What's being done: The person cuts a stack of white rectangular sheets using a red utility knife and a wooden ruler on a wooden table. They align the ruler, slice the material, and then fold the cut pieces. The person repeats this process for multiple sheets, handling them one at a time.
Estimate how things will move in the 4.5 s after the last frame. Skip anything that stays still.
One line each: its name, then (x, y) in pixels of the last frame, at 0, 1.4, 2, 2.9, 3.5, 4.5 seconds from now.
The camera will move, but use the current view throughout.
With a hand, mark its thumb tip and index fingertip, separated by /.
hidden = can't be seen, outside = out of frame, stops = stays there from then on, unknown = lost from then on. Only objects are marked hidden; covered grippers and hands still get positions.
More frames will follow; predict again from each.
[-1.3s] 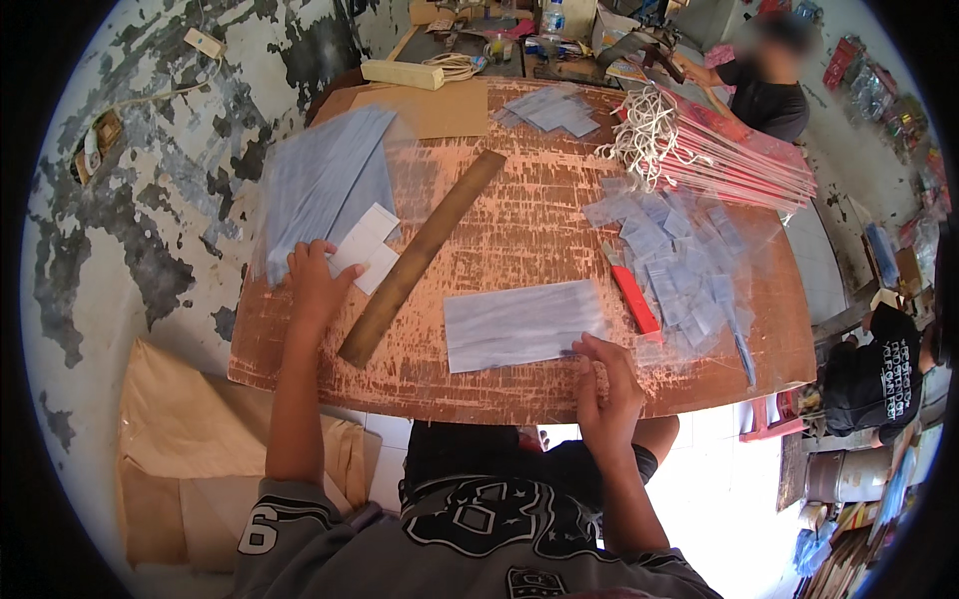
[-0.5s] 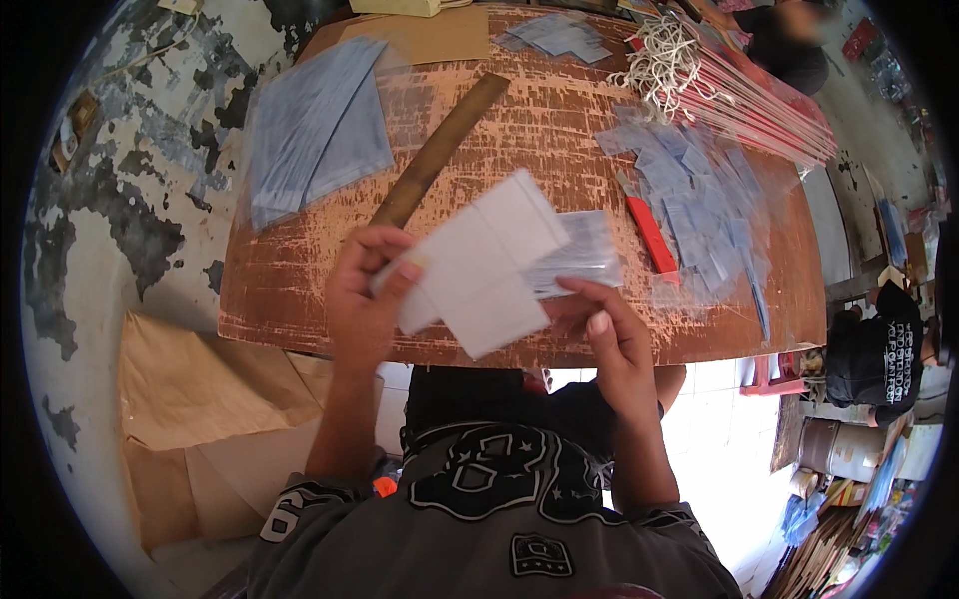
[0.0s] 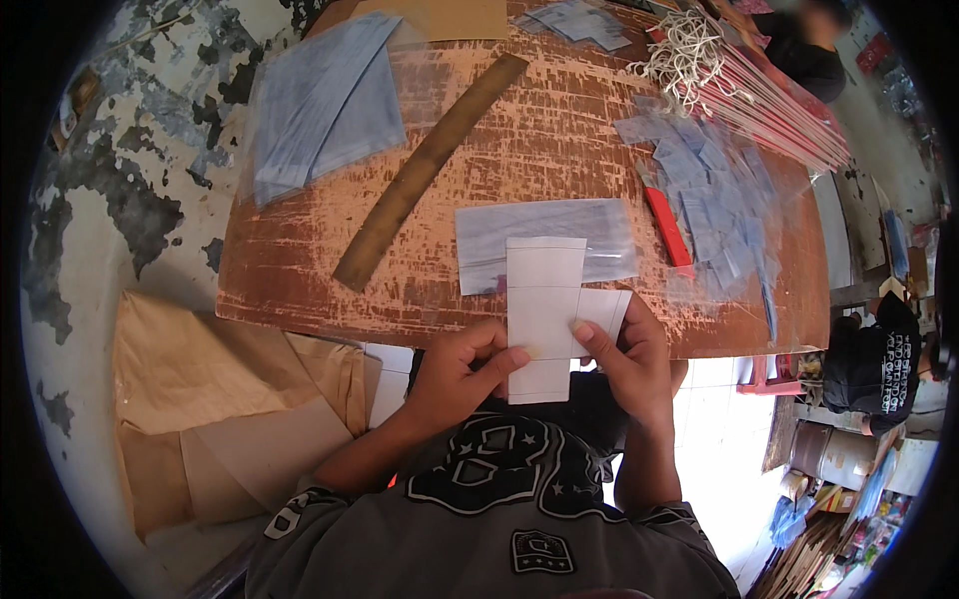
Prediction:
white T-shaped paper template: (548, 319) (546, 234) (536, 239) stops
left hand: (523, 357)/(518, 361) (463, 240)/(453, 229) (467, 233)/(452, 231) (467, 237)/(453, 236) (469, 238)/(459, 225) (464, 240)/(470, 221)
right hand: (579, 323)/(581, 298) (593, 211)/(606, 185) (581, 216)/(593, 190) (579, 222)/(593, 194) (580, 229)/(602, 192) (581, 231)/(588, 228)

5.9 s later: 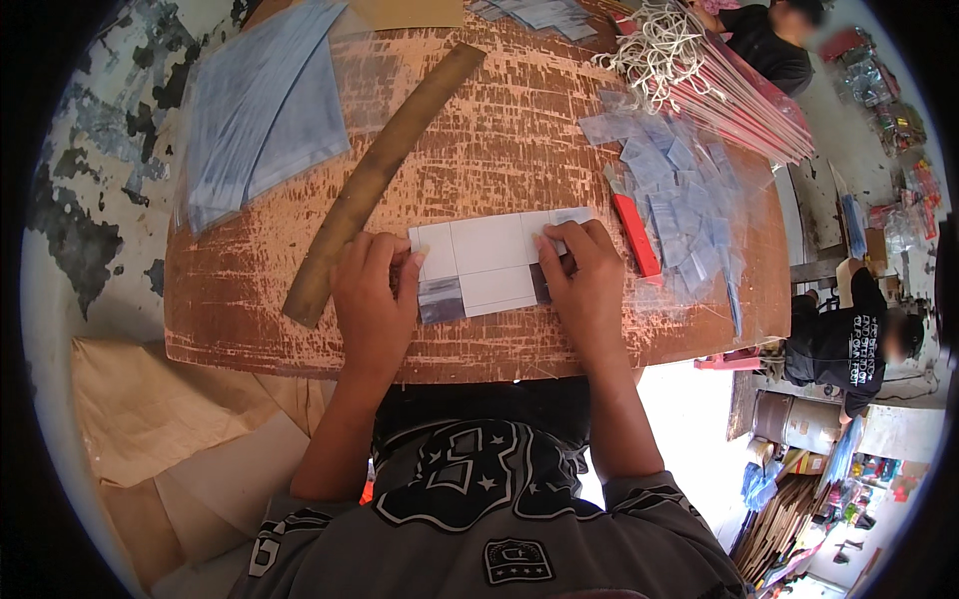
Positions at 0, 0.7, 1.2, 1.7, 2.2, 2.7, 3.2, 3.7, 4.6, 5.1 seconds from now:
right hand: (543, 244)/(550, 236) (530, 253)/(555, 241) (502, 293)/(552, 238) stops

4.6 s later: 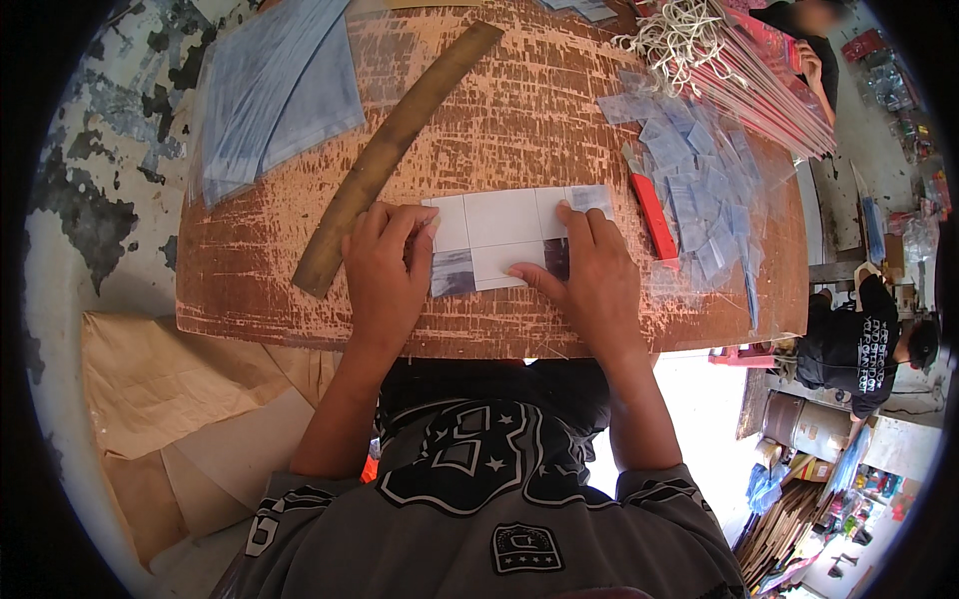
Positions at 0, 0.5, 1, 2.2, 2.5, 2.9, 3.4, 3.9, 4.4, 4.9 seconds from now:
left hand: (431, 228)/(429, 219) (433, 229)/(430, 219) (442, 231)/(431, 219) (442, 231)/(420, 215) (444, 232)/(417, 229) (444, 233)/(417, 233) (444, 232)/(416, 230) (444, 232)/(416, 232) (437, 230)/(416, 217) (529, 245)/(545, 216)

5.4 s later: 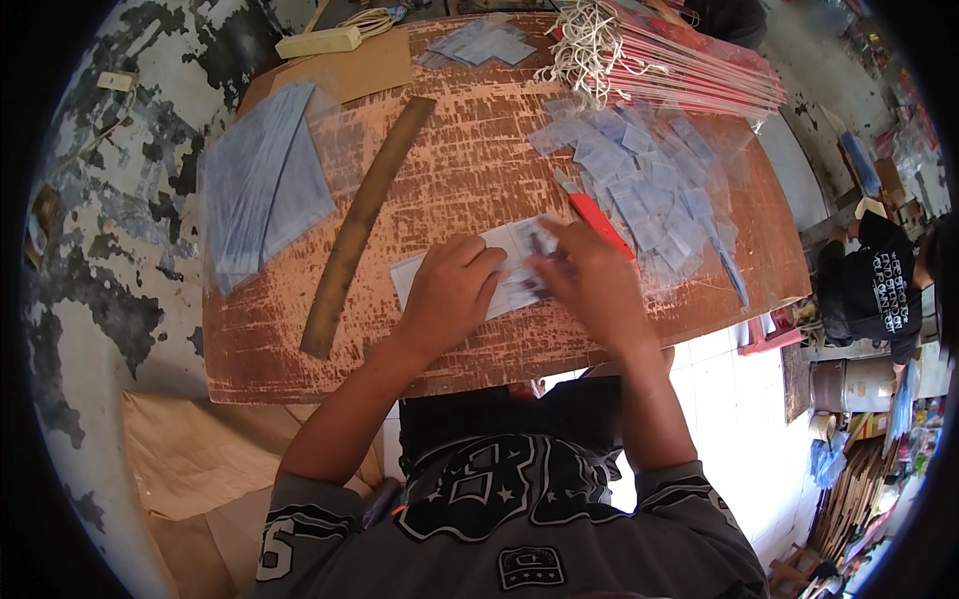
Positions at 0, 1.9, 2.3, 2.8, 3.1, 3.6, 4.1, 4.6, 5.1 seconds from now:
left hand: (496, 275)/(503, 258) (436, 343)/(424, 304) (438, 342)/(428, 305) (426, 335)/(417, 307) (431, 322)/(417, 309) (459, 327)/(422, 307) (446, 316)/(418, 287) (389, 274)/(370, 260) (351, 276)/(320, 265)
right hand: (535, 264)/(550, 225) (492, 310)/(520, 254) (492, 312)/(521, 256) (494, 303)/(513, 258) (519, 279)/(515, 259) (496, 306)/(510, 261) (493, 305)/(509, 261) (513, 272)/(514, 264) (510, 256)/(512, 255)

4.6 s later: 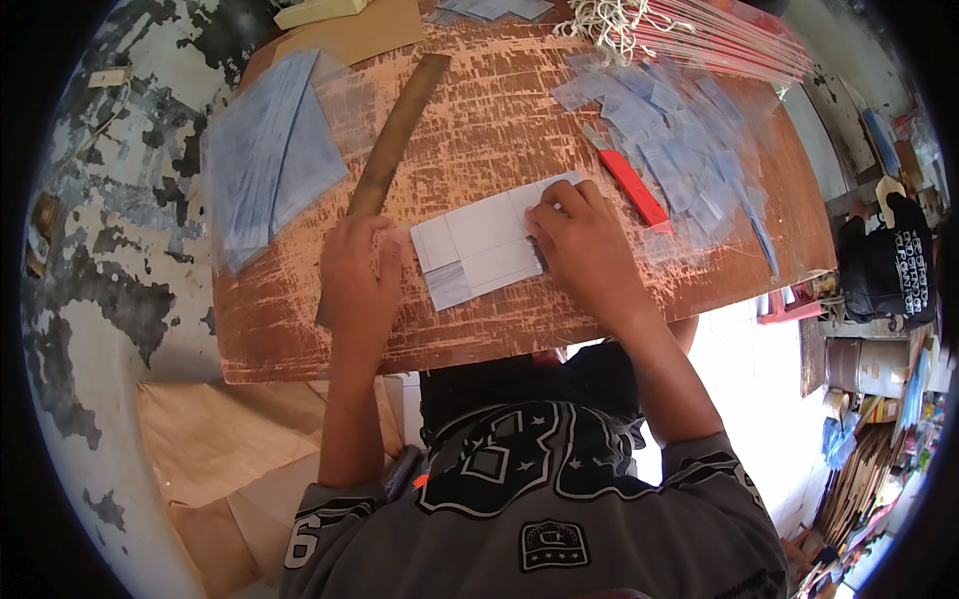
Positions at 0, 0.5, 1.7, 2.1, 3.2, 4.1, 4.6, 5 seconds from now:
white T-shaped paper template: (484, 234) (484, 235) (506, 227) (490, 227) (474, 230) (480, 229) stops
long brown ruler: (376, 180) (373, 180) (442, 183) (544, 204) (521, 201) stops
left hand: (405, 239)/(384, 225) (365, 244)/(331, 235) (459, 269)/(467, 259) (516, 271)/(505, 260) (519, 262)/(505, 208) stops
right hand: (537, 233)/(538, 224) (533, 216)/(536, 215) (510, 331)/(508, 300) (571, 307)/(576, 314) (534, 329)/(577, 274) (540, 324)/(577, 272) stops

